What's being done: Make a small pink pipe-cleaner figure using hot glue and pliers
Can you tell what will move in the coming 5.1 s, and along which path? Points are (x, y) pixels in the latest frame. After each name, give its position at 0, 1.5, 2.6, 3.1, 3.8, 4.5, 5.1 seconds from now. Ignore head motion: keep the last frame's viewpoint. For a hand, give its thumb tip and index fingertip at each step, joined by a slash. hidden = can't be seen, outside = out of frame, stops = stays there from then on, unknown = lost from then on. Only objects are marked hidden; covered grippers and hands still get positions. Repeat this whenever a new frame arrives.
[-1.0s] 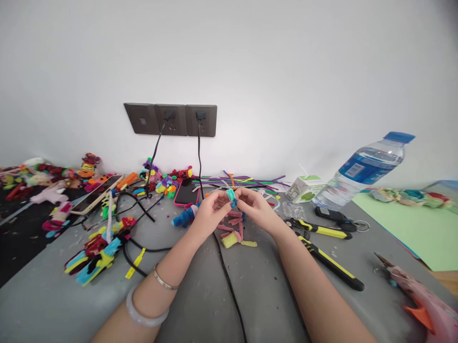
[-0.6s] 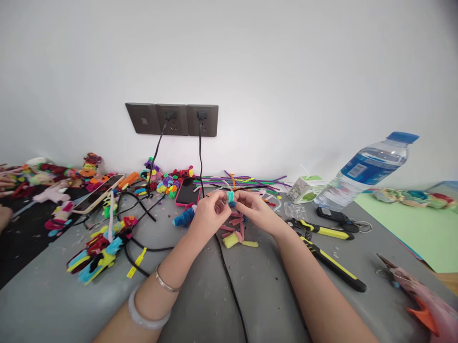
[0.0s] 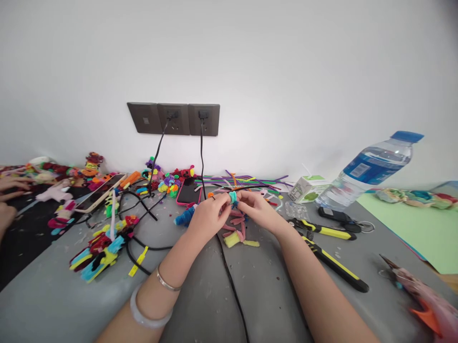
turquoise pipe cleaner: (233, 197) (244, 203) (231, 190) (240, 195) (238, 190) (240, 194) (238, 199)
left hand: (227, 207)/(228, 210) (230, 207)/(221, 214) (206, 185)/(197, 204) (228, 202)/(226, 213) (227, 199)/(227, 213) (231, 202)/(219, 205) (234, 202)/(234, 215)
right hand: (233, 204)/(235, 206) (244, 197)/(257, 208) (256, 181)/(264, 194) (245, 182)/(237, 189) (248, 187)/(234, 190) (245, 184)/(238, 195) (243, 184)/(239, 201)

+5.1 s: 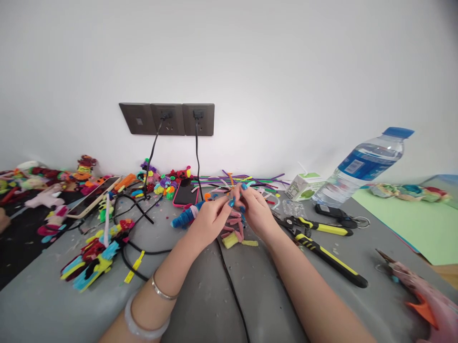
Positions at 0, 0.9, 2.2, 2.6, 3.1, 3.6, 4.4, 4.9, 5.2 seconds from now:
turquoise pipe cleaner: (235, 199) (232, 201) (235, 208) (234, 213) (233, 212) (238, 201) (253, 202) (248, 196) (237, 200)
left hand: (231, 202)/(231, 215) (234, 203)/(229, 214) (233, 206)/(233, 210) (232, 200)/(223, 215) (234, 199)/(225, 213) (237, 208)/(230, 213) (246, 221)/(241, 237) (233, 210)/(233, 217) (236, 211)/(226, 208)
right hand: (240, 184)/(236, 201) (240, 182)/(241, 202) (234, 183)/(240, 201) (232, 184)/(242, 201) (233, 184)/(243, 203) (248, 176)/(256, 197) (253, 176)/(264, 195) (257, 173)/(264, 195) (247, 179)/(254, 203)

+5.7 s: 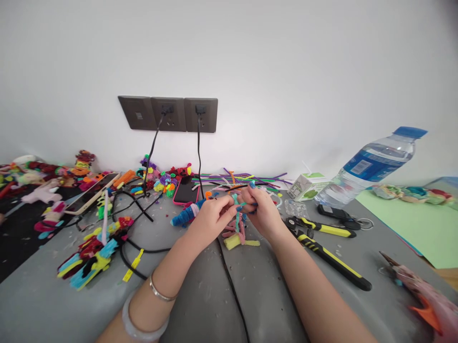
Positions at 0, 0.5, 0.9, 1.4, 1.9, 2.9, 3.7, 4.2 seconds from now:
turquoise pipe cleaner: (237, 203) (235, 195) (231, 191) (231, 197) (233, 197) (235, 202) (234, 203) (232, 200)
left hand: (238, 207)/(226, 216) (240, 198)/(234, 207) (236, 196)/(234, 205) (241, 199)/(236, 214) (241, 200)/(235, 218) (231, 205)/(224, 214) (228, 204)/(232, 212) (229, 197)/(226, 207)
right hand: (249, 182)/(257, 206) (250, 182)/(253, 205) (237, 187)/(234, 200) (235, 189)/(240, 217) (239, 190)/(252, 208) (233, 193)/(249, 210) stops

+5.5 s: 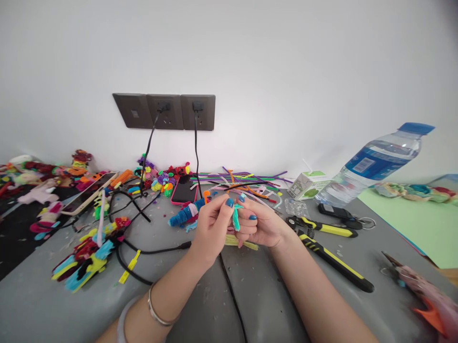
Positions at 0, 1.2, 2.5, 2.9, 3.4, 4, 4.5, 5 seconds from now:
turquoise pipe cleaner: (235, 215) (238, 219) (240, 200) (237, 197) (242, 199) (248, 211) stops
left hand: (233, 199)/(224, 220) (229, 213)/(223, 224) (231, 208)/(228, 218) (239, 199)/(232, 214) (238, 205)/(228, 217) (246, 211)/(236, 225) (240, 214)/(225, 226) (243, 220)/(236, 237)
right hand: (239, 199)/(253, 218) (231, 203)/(248, 215) (242, 180)/(242, 200) (246, 184)/(243, 201) (247, 179)/(248, 198) (254, 170)/(259, 197) (251, 173)/(259, 197) (245, 174)/(257, 197)

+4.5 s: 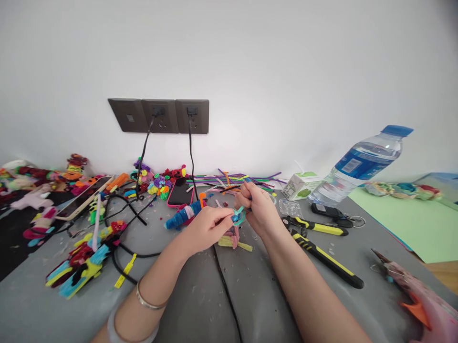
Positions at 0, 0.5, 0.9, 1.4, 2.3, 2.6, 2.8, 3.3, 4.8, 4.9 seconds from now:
turquoise pipe cleaner: (239, 215) (240, 215) (231, 192) (227, 189) (221, 198) (228, 204) (234, 211) (228, 208) (221, 210) (221, 211)
left hand: (234, 216)/(219, 227) (237, 221)/(230, 238) (223, 204)/(218, 216) (217, 201)/(221, 201) (218, 198)/(221, 189) (226, 203)/(223, 211) (235, 208)/(228, 220) (233, 199)/(213, 220) (217, 191)/(202, 220) (218, 192)/(202, 221)
right hand: (243, 176)/(252, 199) (238, 176)/(251, 198) (240, 180)/(232, 187) (233, 186)/(227, 189) (245, 178)/(245, 198) (246, 176)/(252, 199) (245, 178)/(254, 199) (239, 182)/(255, 200) (239, 185)/(251, 213) (239, 186)/(251, 214)

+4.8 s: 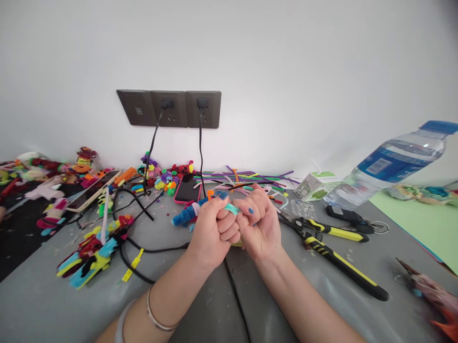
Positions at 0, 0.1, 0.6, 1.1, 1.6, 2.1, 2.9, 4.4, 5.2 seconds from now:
turquoise pipe cleaner: (232, 209) (233, 210) (237, 217) (237, 196) (232, 193) (245, 196) (244, 201) (265, 212) (258, 191)
left hand: (229, 188)/(212, 218) (229, 190)/(212, 220) (231, 192)/(215, 221) (232, 189)/(215, 211) (226, 184)/(218, 203) (233, 193)/(226, 196) (239, 206)/(225, 215) (256, 236)/(249, 246) (243, 210)/(242, 216)
right hand: (252, 183)/(264, 213) (252, 184)/(264, 214) (268, 176)/(267, 208) (276, 173)/(277, 191) (248, 180)/(238, 190) (261, 173)/(252, 190) (251, 177)/(246, 200) (260, 171)/(272, 195) (259, 173)/(252, 182)

